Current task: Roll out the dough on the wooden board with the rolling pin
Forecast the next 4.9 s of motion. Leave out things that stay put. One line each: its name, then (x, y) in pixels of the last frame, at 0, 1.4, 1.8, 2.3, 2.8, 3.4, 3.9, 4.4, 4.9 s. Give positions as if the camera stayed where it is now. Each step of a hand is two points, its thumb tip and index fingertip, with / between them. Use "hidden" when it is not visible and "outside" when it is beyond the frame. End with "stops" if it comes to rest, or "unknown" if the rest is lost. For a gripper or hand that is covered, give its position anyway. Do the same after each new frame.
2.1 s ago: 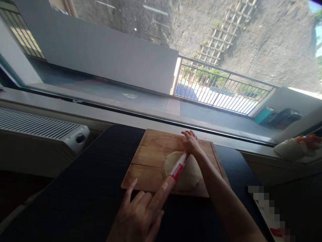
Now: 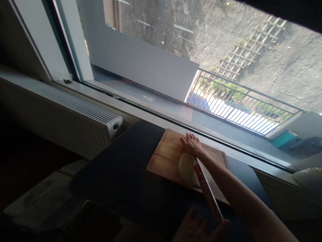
wooden rolling pin with red label: (201, 178) (197, 160) (200, 163) (202, 163) (203, 164) (204, 165) (203, 170) (200, 172) (198, 171)
left hand: (217, 237)/(226, 222) (189, 149)/(187, 150) (187, 153)/(185, 153) (191, 157)/(188, 155) (190, 160)/(187, 150) (190, 163)/(187, 152) (190, 173)/(188, 161) (189, 190)/(195, 176) (193, 199)/(197, 181)
right hand: (178, 139)/(183, 134) (209, 171)/(209, 160) (217, 181)/(216, 167) (217, 173)/(217, 162) (220, 174)/(220, 163) (224, 174)/(221, 165) (222, 173)/(219, 163) (210, 165)/(208, 155) (202, 163)/(200, 154)

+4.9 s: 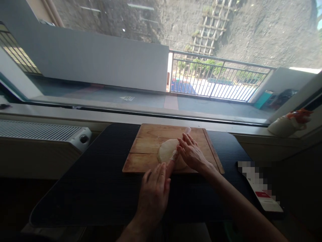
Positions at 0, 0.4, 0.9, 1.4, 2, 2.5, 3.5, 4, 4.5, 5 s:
wooden rolling pin with red label: (175, 156) (176, 155) (171, 155) (172, 151) (181, 154) (183, 153) (186, 146) (184, 144) (179, 147) (176, 149)
left hand: (172, 183)/(173, 166) (156, 182)/(151, 163) (147, 156)/(146, 144) (175, 138)/(177, 136) (179, 138)/(177, 141) (181, 139)/(178, 143) (185, 140)/(181, 142) (185, 139)/(179, 141) (175, 145)/(172, 142) (170, 152)/(170, 144)
right hand: (178, 147)/(177, 139) (171, 150)/(170, 143) (164, 157)/(163, 147) (175, 176)/(165, 159) (191, 179)/(182, 168) (195, 176)/(193, 160) (197, 150)/(197, 145) (199, 143)/(198, 141) (195, 140)/(194, 139) (189, 136)/(186, 134)

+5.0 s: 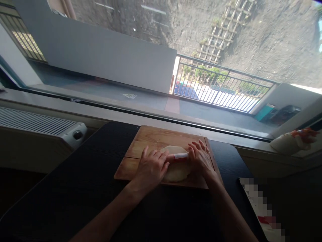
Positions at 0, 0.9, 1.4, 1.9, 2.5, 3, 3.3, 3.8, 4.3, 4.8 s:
wooden rolling pin with red label: (176, 157) (175, 159) (173, 158) (173, 159) (176, 160) (165, 154) (173, 163) (155, 170) (157, 169) (168, 181)
left hand: (169, 160)/(170, 151) (165, 170)/(168, 157) (163, 170)/(167, 157) (165, 173)/(170, 158) (167, 177)/(176, 162) (157, 169)/(159, 156) (158, 182)/(170, 165) (137, 204)/(138, 183) (143, 197)/(143, 177) (148, 212)/(152, 188)
right hand: (190, 144)/(187, 141) (184, 138)/(182, 138) (177, 134)/(179, 131) (175, 135)/(176, 131) (176, 141)/(175, 136) (158, 129)/(159, 126) (187, 144)/(184, 141) (169, 136)/(166, 135) (173, 136)/(172, 133) (197, 161)/(195, 150)

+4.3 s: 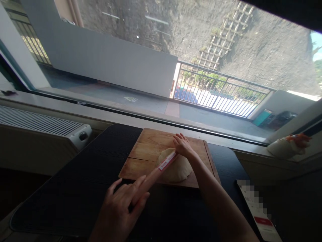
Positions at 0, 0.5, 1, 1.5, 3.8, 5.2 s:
wooden rolling pin with red label: (159, 171) (170, 182) (155, 175) (170, 180) (183, 182) (190, 166)
left hand: (146, 196)/(147, 177) (151, 211)/(156, 188) (147, 205)/(145, 181) (162, 222)/(169, 197) (180, 227)/(192, 211) (179, 158)/(182, 156)
right hand: (174, 139)/(173, 137) (197, 165)/(195, 154) (158, 137)/(159, 134) (175, 143)/(177, 138) (168, 145)/(171, 140) (199, 180)/(197, 169)

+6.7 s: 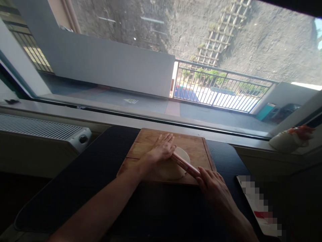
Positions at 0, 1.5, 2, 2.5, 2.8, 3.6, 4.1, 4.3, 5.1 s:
wooden rolling pin with red label: (185, 165) (186, 161) (178, 168) (180, 166) (179, 161) (178, 155) (177, 168) (179, 156) (199, 167)
left hand: (176, 146)/(175, 138) (179, 140)/(174, 134) (163, 164)/(163, 152) (176, 153)/(171, 143) (168, 153)/(166, 145) (172, 141)/(167, 133) (168, 166)/(166, 151) (173, 141)/(168, 134) (198, 146)/(193, 140)
right hand: (200, 178)/(197, 168) (200, 167)/(196, 164) (199, 181)/(196, 168) (194, 185)/(193, 169) (192, 166)/(192, 156) (190, 148)/(192, 144) (192, 172)/(192, 159) (191, 153)/(191, 149) (219, 188)/(216, 174)

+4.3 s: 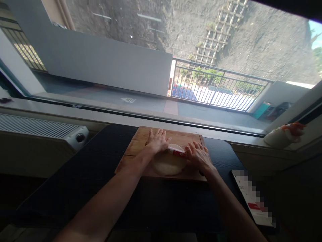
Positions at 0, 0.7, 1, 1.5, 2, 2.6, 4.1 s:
wooden rolling pin with red label: (177, 153) (196, 163) (194, 172) (196, 170) (196, 163) (195, 164) (161, 145)
left hand: (171, 139)/(166, 132) (195, 143)/(190, 137) (184, 157)/(180, 146) (189, 154)/(182, 144) (195, 144)/(189, 137) (192, 143)/(185, 136) (151, 143)/(150, 138)
right hand: (188, 149)/(188, 146) (215, 182)/(213, 170) (219, 192)/(215, 176) (218, 189)/(213, 174) (217, 184)/(213, 169) (212, 180)/(208, 168) (168, 137)/(169, 138)

